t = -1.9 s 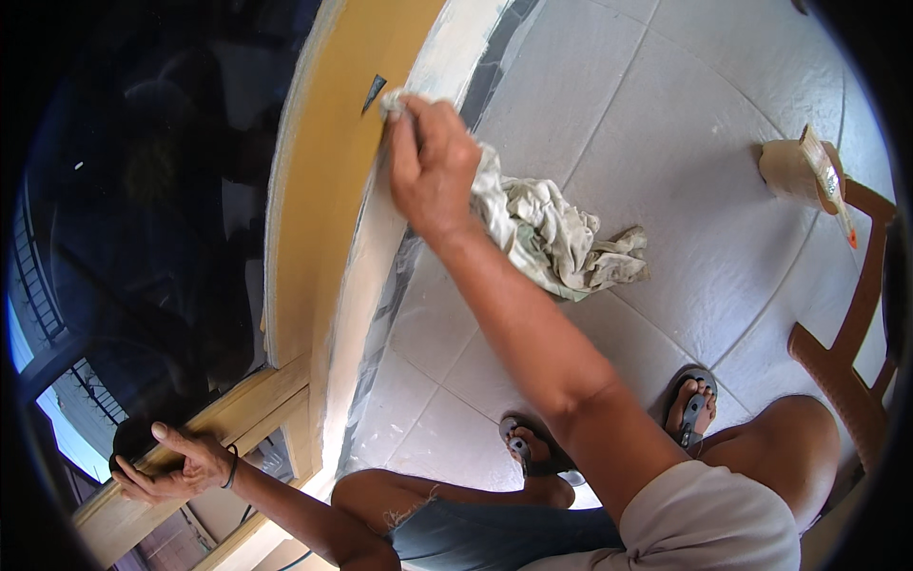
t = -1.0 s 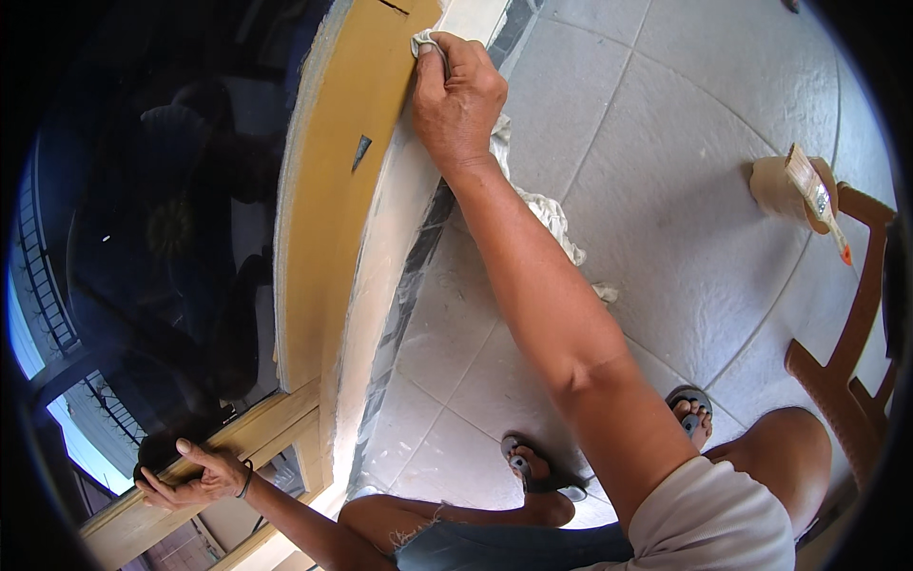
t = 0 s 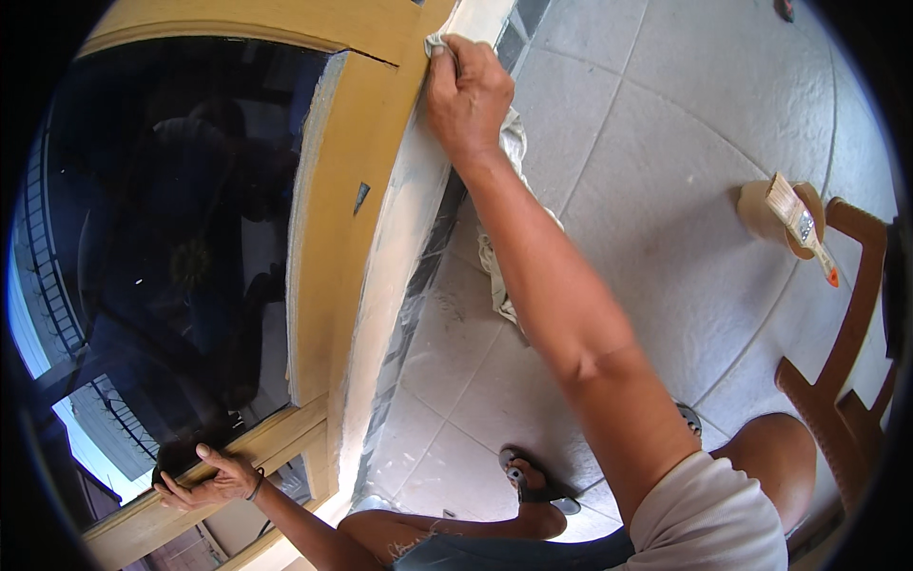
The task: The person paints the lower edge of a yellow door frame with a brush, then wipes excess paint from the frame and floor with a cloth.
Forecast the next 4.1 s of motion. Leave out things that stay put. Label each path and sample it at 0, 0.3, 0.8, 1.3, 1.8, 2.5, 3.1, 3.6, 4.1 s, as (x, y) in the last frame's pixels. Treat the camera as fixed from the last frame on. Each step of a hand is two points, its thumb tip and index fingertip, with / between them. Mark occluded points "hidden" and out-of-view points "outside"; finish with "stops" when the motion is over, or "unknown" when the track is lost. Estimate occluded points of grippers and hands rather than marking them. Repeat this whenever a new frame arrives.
stained white cloth: (495, 264) (497, 258) (527, 188) (495, 247) (493, 243) (517, 202) (524, 191) (526, 195) (525, 205)
right hand: (439, 56)/(440, 47) (448, 35)/(447, 26) (436, 67)/(433, 56) (448, 44)/(446, 35) (445, 43)/(442, 35) (523, 44)/(507, 46) (607, 132)/(629, 116) (612, 124)/(609, 137) (639, 118)/(612, 107)

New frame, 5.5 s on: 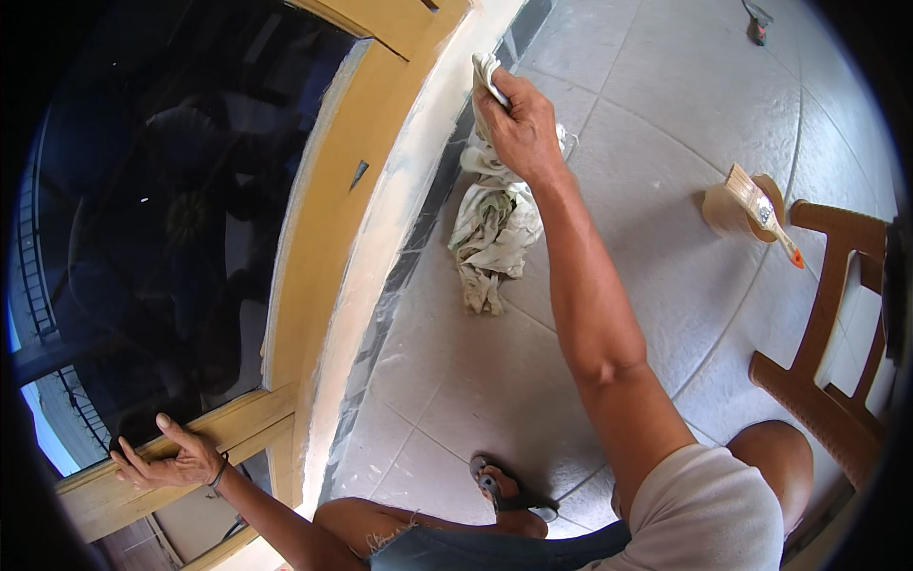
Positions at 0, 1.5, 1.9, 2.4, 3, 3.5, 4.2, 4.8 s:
stained white cloth: (496, 214) (468, 226) (468, 226) (508, 181) (509, 175) (470, 224) (510, 166) (513, 176)
right hand: (468, 100)/(475, 80) (425, 68)/(429, 72) (431, 50)/(435, 61) (426, 61)/(426, 69) (422, 67)/(420, 72) (438, 43)/(433, 52) (432, 54)/(429, 63) (437, 49)/(434, 52)

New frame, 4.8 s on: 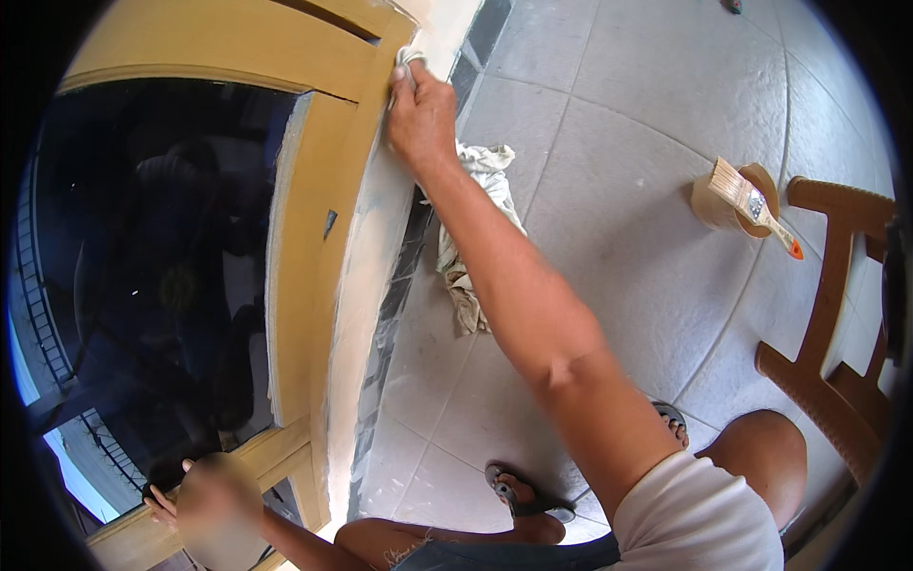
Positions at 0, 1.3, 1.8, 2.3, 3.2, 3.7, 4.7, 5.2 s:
stained white cloth: (492, 193) (461, 243) (451, 258) (449, 274) (441, 294) (424, 317) (382, 439) (380, 489)
left hand: (181, 457)/(150, 484) (179, 454)/(150, 483) (184, 459)/(149, 481) (192, 461)/(147, 476) (193, 452)/(149, 467) (198, 450)/(153, 467) (363, 504)/(368, 498) (388, 535)/(393, 510)
right hand: (396, 73)/(395, 74) (347, 253)/(353, 253) (344, 285)/(348, 284) (342, 298)/(351, 305) (336, 336)/(342, 339) (330, 376)/(333, 371) (380, 501)/(372, 495) (367, 524)/(380, 518)

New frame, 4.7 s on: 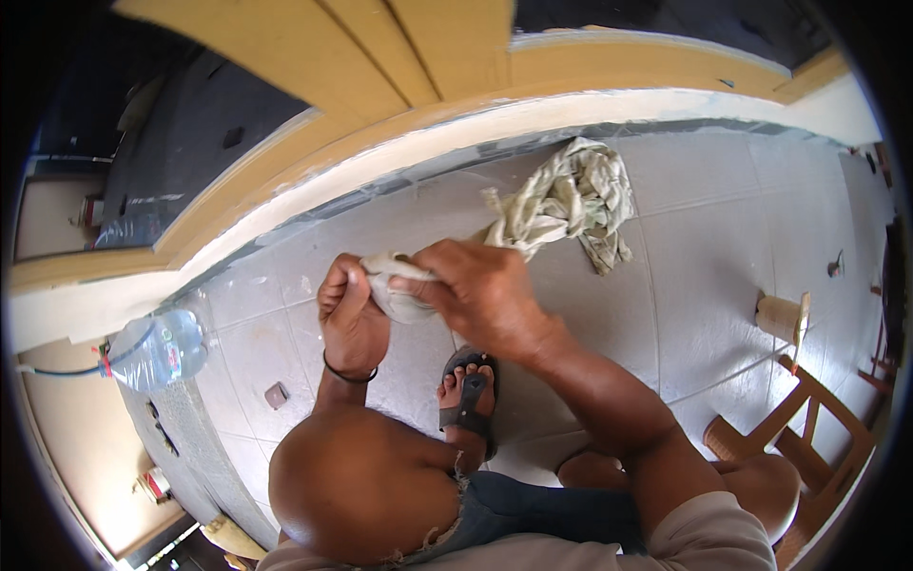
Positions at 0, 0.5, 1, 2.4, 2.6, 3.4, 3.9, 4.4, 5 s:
stained white cloth: (559, 207) (484, 259) (484, 237) (426, 228) (424, 226) (427, 229) (425, 227) (413, 229) (432, 231)
left hand: (348, 267)/(365, 266) (338, 345)/(368, 312) (373, 263)/(389, 244) (297, 182)/(293, 188) (271, 201)/(268, 208) (305, 183)/(304, 189) (307, 181)/(308, 189) (280, 200)/(279, 203) (336, 165)/(337, 169)
right hand: (410, 280)/(414, 261) (351, 300)/(373, 307) (381, 248)/(364, 235) (467, 311)/(463, 296) (484, 299)/(482, 283) (473, 306)/(470, 292) (466, 304)/(465, 290) (464, 304)/(462, 291) (455, 305)/(453, 292)

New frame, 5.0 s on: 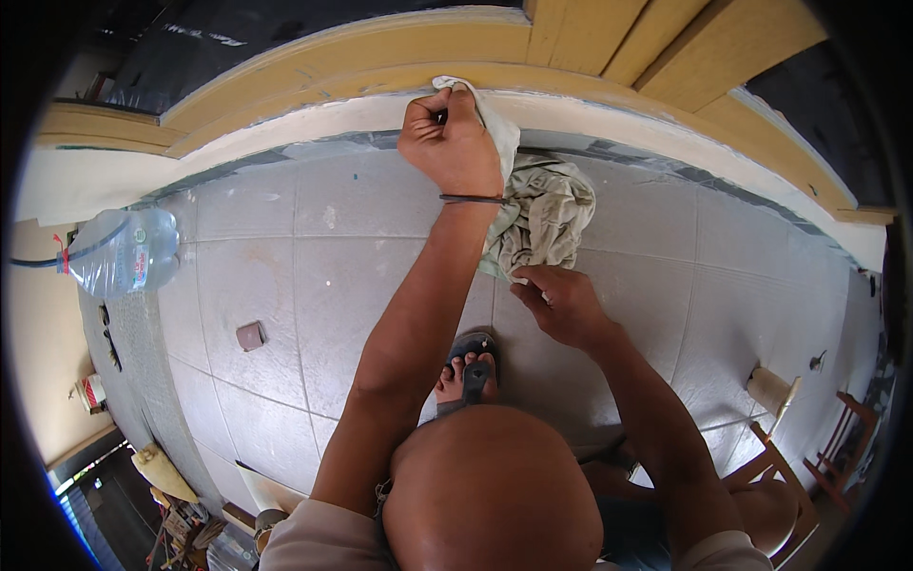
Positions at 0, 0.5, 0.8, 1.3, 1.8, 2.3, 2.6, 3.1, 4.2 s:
stained white cloth: (535, 207) (599, 219) (576, 225) (557, 202) (553, 214) (585, 218) (538, 196) (575, 220) (614, 223)
left hand: (453, 91)/(453, 95) (599, 179)/(603, 168) (597, 253)/(600, 187) (555, 528)/(600, 477) (580, 471)/(624, 419) (570, 475)/(612, 426) (567, 489)/(605, 438) (546, 493)/(591, 434) (624, 466)/(656, 411)
right hand: (519, 292)/(521, 277) (624, 226)/(648, 173) (627, 183)/(640, 158) (646, 118)/(647, 122) (620, 109)/(621, 116) (549, 100)/(554, 99) (611, 110)/(610, 113) (555, 100)/(560, 104) (634, 126)/(634, 123)

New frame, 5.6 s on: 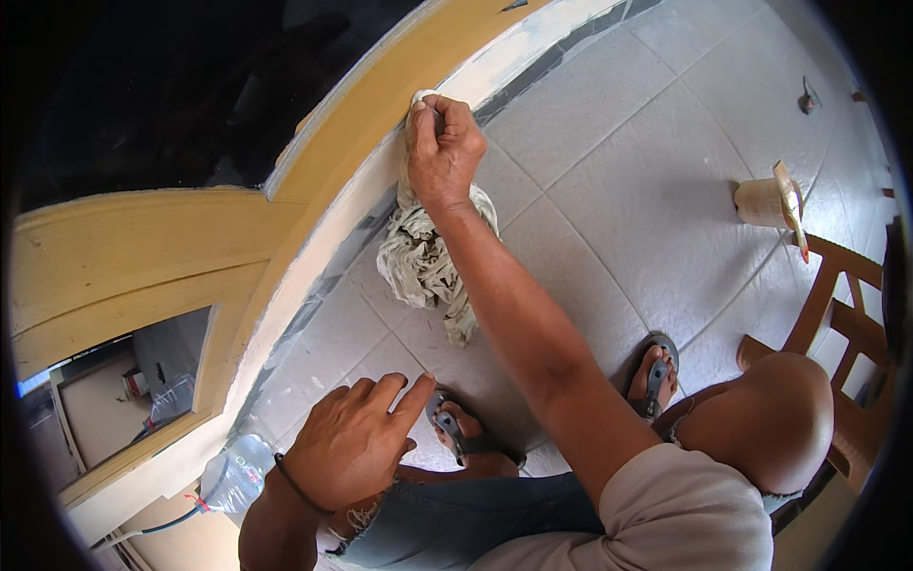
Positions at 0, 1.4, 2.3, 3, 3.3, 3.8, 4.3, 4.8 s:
stained white cloth: (421, 257) (429, 243) (426, 262) (426, 255) (475, 226) (594, 115) (666, 109) (672, 60)
left hand: (406, 448)/(428, 385) (401, 417)/(419, 353) (380, 324)/(361, 273) (345, 219)/(345, 205) (409, 232)/(397, 198) (757, 366)/(813, 258) unknown
right hand: (431, 105)/(431, 103) (463, 72)/(461, 72) (388, 211)/(385, 183) (408, 256)/(402, 232) (499, 152)/(505, 157) outside/(582, 2) outside outside

